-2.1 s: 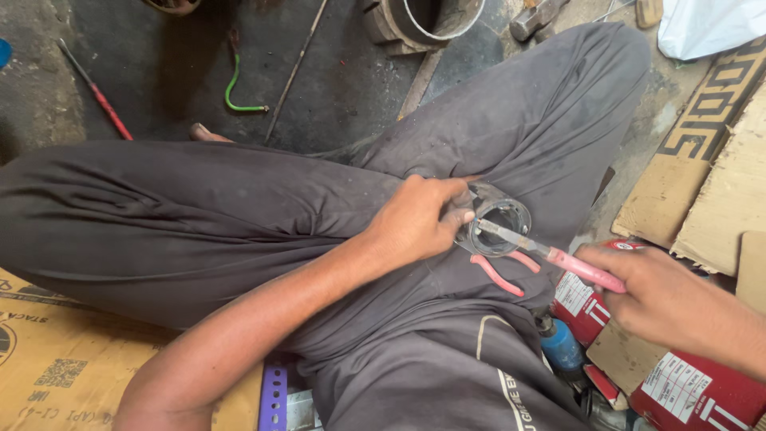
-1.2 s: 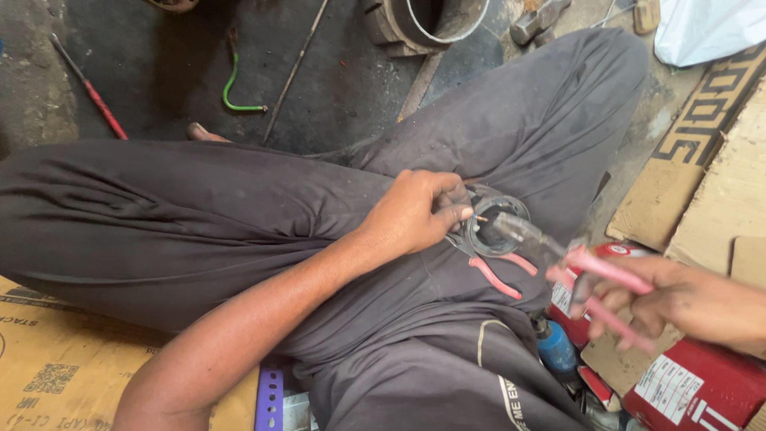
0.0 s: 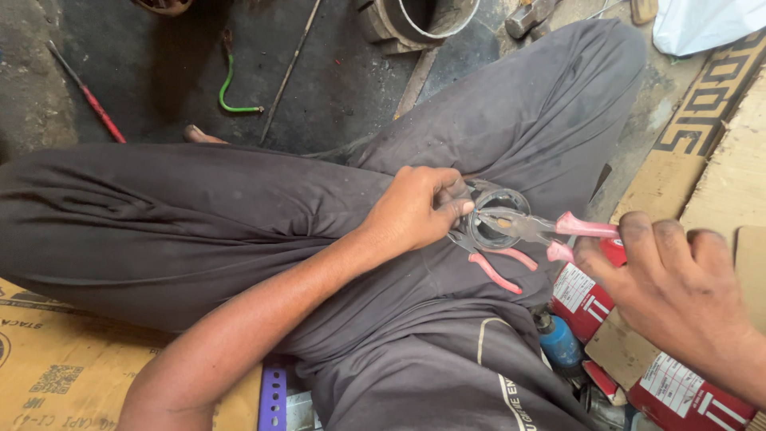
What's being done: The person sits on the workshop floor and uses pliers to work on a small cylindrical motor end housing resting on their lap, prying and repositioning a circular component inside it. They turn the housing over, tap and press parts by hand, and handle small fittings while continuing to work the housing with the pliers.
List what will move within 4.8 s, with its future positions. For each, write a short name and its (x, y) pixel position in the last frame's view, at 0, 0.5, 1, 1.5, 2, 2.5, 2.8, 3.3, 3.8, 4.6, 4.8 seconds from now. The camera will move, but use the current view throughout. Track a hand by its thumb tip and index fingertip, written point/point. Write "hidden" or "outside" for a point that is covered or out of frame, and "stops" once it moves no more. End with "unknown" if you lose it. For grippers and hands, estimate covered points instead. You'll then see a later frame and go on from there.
pink-handled combination pliers: (563, 236) (552, 267) (556, 259) (569, 264) (549, 271) (566, 249) (547, 277) (547, 269) (556, 250) (555, 251) (562, 245)
right hand: (637, 292)/(584, 251) (624, 332)/(557, 292) (602, 304)/(560, 249) (647, 334)/(563, 272) (610, 337)/(547, 288) (641, 301)/(577, 242) (621, 337)/(549, 283) (591, 328)/(546, 282) (624, 303)/(574, 245) (607, 290)/(574, 253) (623, 279)/(609, 259)

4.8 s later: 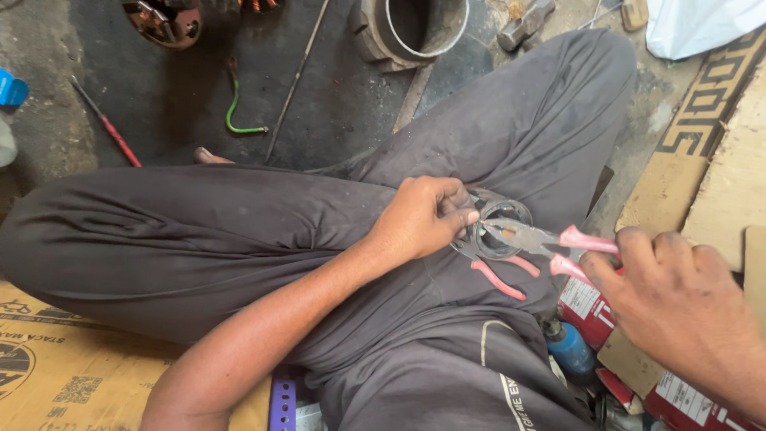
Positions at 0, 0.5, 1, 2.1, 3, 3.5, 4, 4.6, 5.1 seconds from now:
grey cylindrical motor housing: (492, 224) (491, 226) (492, 225) (488, 226) (476, 222) (465, 222) (421, 170) (448, 179) (511, 177)
pink-handled combination pliers: (566, 250) (552, 274) (567, 253) (570, 258) (613, 211) (619, 171) (578, 137) (553, 93) (512, 45)
left hand: (471, 216)/(460, 215) (472, 220)/(460, 214) (472, 217)/(462, 213) (468, 219)/(458, 213) (459, 217)/(440, 202) (439, 251)/(433, 209) (392, 163)/(415, 146) (378, 223)/(478, 137) (478, 226)/(487, 101)
right hand: (630, 283)/(615, 263) (625, 329)/(561, 289) (631, 295)/(605, 264) (662, 307)/(603, 255) (621, 268)/(617, 213) (612, 229)/(601, 168) (582, 196)/(567, 151) (554, 165)/(575, 114) (498, 191)/(555, 159)

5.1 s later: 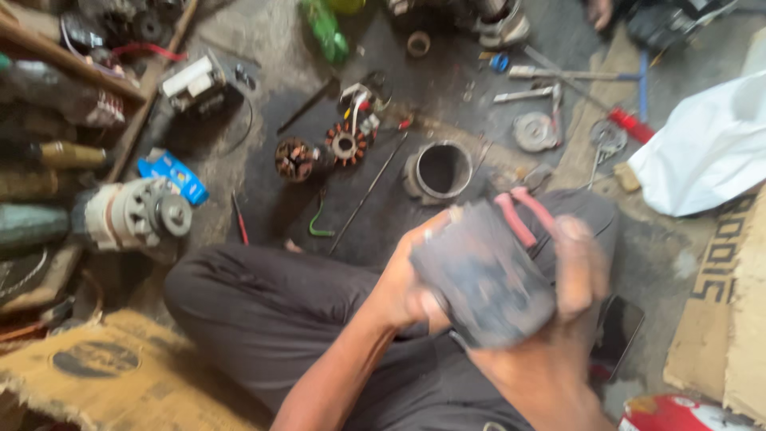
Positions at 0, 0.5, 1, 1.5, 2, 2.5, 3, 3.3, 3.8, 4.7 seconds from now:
grey cylindrical motor housing: (483, 275) (561, 289) (562, 287) (522, 298) (509, 301) (486, 286) (509, 321) (516, 327) (521, 351) (531, 316)
left hand: (448, 301)/(479, 226) (528, 319)/(553, 247) (528, 296)/(547, 256) (493, 335)/(510, 266) (477, 335)/(485, 268) (515, 331)/(483, 220) (521, 368)/(486, 296) (517, 368)/(506, 369) (490, 376)/(499, 350) (443, 308)/(467, 254)
right hand: (481, 289)/(498, 258) (544, 301)/(633, 236) (564, 293)/(608, 213) (529, 314)/(524, 255) (508, 301)/(509, 254) (491, 275)/(505, 255) (525, 332)/(531, 278) (542, 342)/(541, 286) (560, 358)/(530, 300) (557, 319)/(557, 269)

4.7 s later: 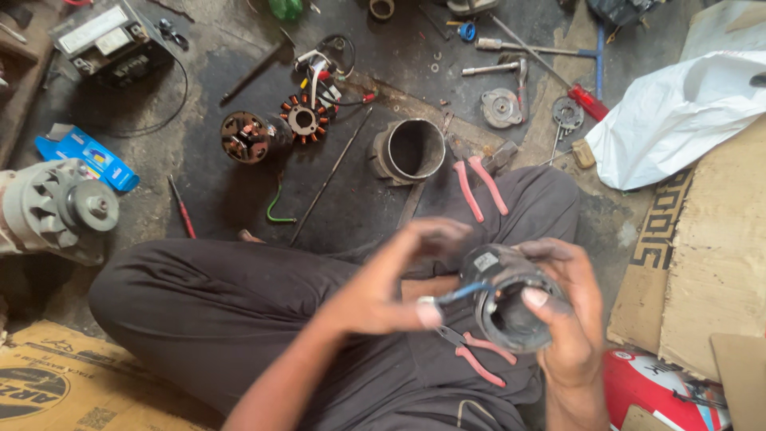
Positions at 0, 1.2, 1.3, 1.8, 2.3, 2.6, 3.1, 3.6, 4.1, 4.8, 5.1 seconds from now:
grey cylindrical motor housing: (509, 297) (471, 308) (471, 308) (467, 309) (472, 289) (473, 294) (431, 261) (423, 263) (423, 258) (442, 287) (449, 291)
pink-handled needle-nose pliers: (469, 347) (469, 347) (469, 347) (469, 347) (469, 347) (469, 347) (469, 347) (469, 347) (461, 350) (536, 350) (511, 351)
left hand: (431, 299)/(447, 239) (454, 266)/(459, 265) (455, 267)/(459, 270) (440, 255)/(454, 262) (468, 319)/(446, 244) (485, 326)/(467, 242) (465, 299)/(433, 223) (445, 289)/(409, 217) (450, 290)/(411, 216) (454, 299)/(427, 242) (452, 300)/(440, 251)
right hand: (536, 298)/(532, 248) (469, 298)/(479, 260) (470, 301)/(479, 262) (482, 302)/(479, 266) (486, 283)/(492, 258) (490, 291)/(494, 265) (508, 278)/(500, 259) (458, 189)/(476, 163) (464, 364)/(477, 332) (549, 396)/(534, 362) (564, 404)/(515, 353)

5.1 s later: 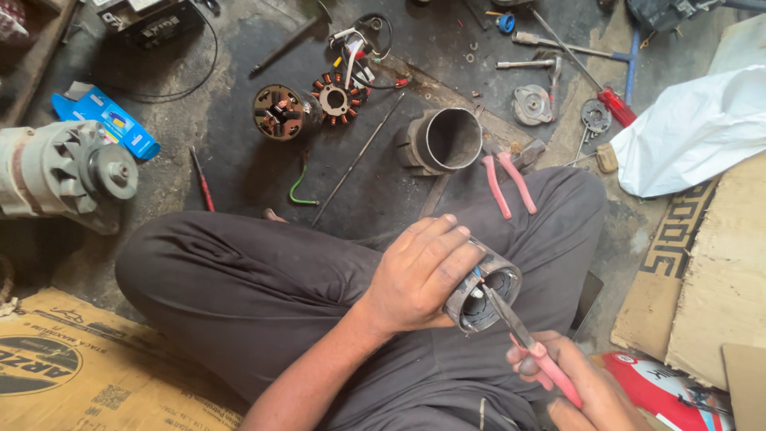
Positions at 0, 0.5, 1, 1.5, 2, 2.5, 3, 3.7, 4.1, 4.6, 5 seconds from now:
grey cylindrical motor housing: (479, 286) (482, 292) (485, 301) (483, 300) (475, 366) (470, 380) (470, 386) (462, 382) stops
pink-handled needle-nose pliers: (534, 350) (528, 347) (524, 351) (631, 322) (566, 351) (548, 357) (541, 358) (530, 364) (537, 361) (550, 392) (548, 397)
left hand: (479, 295)/(475, 245) (479, 301)/(478, 250) (486, 309)/(482, 253) (475, 328)/(488, 254) (444, 397)/(497, 354) (427, 402)/(509, 354) (430, 408)/(503, 371) (426, 408)/(489, 367) (429, 407)/(492, 364) (437, 410)/(491, 360) (441, 410)/(491, 359)
right hand: (570, 403)/(524, 352) (551, 404)/(515, 345) (544, 399)/(521, 370) (655, 349)/(632, 321) (621, 384)/(560, 353) (606, 388)/(541, 366) (585, 394)/(533, 369) (545, 394)/(527, 364) (561, 397)/(524, 360) outside/(559, 402) outside/(561, 401)

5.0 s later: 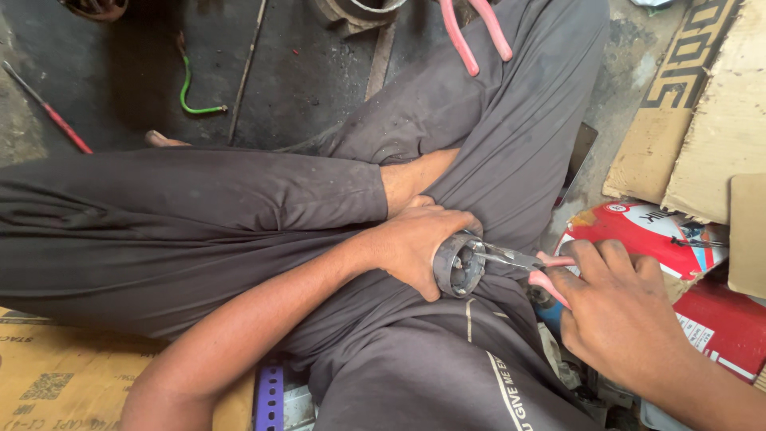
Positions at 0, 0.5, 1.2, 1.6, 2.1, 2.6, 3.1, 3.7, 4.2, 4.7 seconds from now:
pink-handled needle-nose pliers: (539, 267) (535, 270) (526, 274) (526, 268) (526, 265) (525, 267) (527, 267) (526, 265) (529, 263) (521, 260)
right hand: (570, 310)/(552, 263) (568, 317)/(535, 264) (550, 308)/(527, 264) (557, 307)/(529, 265) (562, 293)/(525, 270) (545, 293)/(523, 265) (553, 305)/(532, 258) (555, 302)/(536, 253) (545, 291)/(540, 259) (535, 286)/(528, 255)

